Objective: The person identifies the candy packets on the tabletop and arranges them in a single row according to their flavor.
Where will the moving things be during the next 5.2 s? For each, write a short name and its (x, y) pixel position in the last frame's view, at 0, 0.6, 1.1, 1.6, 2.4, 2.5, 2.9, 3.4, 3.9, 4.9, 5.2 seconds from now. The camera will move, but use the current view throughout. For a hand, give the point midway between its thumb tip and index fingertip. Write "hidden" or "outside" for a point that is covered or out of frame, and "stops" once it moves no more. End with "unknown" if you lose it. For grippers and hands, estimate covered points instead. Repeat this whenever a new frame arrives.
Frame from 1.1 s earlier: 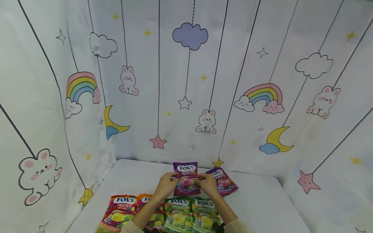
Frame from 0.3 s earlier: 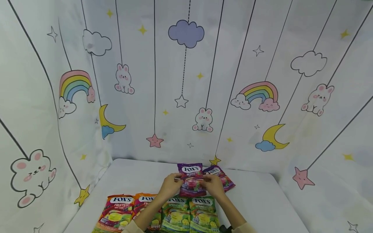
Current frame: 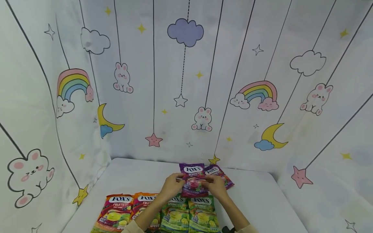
purple Fox's berries candy packet: (194, 180) (199, 183) (204, 187) (210, 191) (219, 197) (220, 198) (225, 201) (229, 206) (229, 212) stops
left hand: (186, 179) (191, 182) (196, 185) (202, 189) (211, 195) (212, 196) (217, 200) (221, 206) (224, 211) (223, 215) (223, 217)
right hand: (204, 181) (210, 184) (215, 188) (221, 192) (230, 200) (232, 201) (236, 205) (239, 209) (241, 213) stops

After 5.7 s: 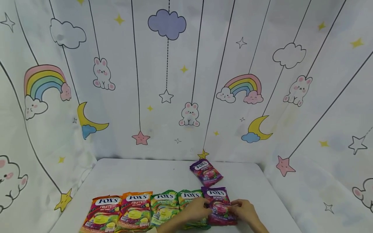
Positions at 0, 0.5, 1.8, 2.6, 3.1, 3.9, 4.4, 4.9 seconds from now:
left hand: (213, 210) (212, 206) (206, 188) (204, 181) (204, 181) (203, 180) (204, 175) (204, 176)
right hand: (232, 208) (232, 203) (229, 187) (226, 179) (224, 174) (220, 172) stops

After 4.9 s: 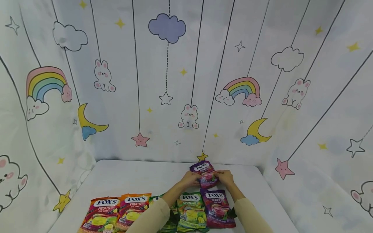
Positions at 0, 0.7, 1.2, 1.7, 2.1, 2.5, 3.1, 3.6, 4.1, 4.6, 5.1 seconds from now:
purple Fox's berries candy packet: (206, 175) (206, 172) (209, 172) (210, 172) (213, 174) (216, 175) (222, 179) (225, 183) (227, 186) (229, 190) (233, 192)
left hand: (203, 178) (201, 175) (203, 173) (205, 174) (208, 175) (211, 177) (216, 181) (219, 185) (221, 188) (223, 191) (226, 194)
right hand: (216, 174) (217, 171) (220, 170) (222, 171) (226, 172) (229, 174) (236, 179) (239, 183) (241, 186) (244, 190) (247, 193)

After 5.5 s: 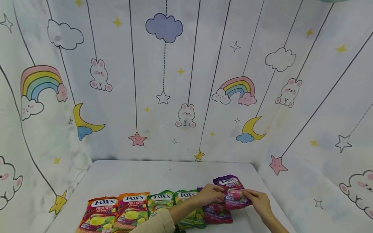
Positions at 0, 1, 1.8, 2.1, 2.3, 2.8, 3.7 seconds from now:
purple Fox's berries candy packet: (232, 192) (240, 204) (240, 206) (239, 203) stops
left hand: (226, 195) (234, 206) (235, 209) (236, 209) (237, 209) (235, 209) (227, 197)
right hand: (246, 192) (253, 204) (252, 208) (253, 206) (253, 206) (253, 208) (241, 194)

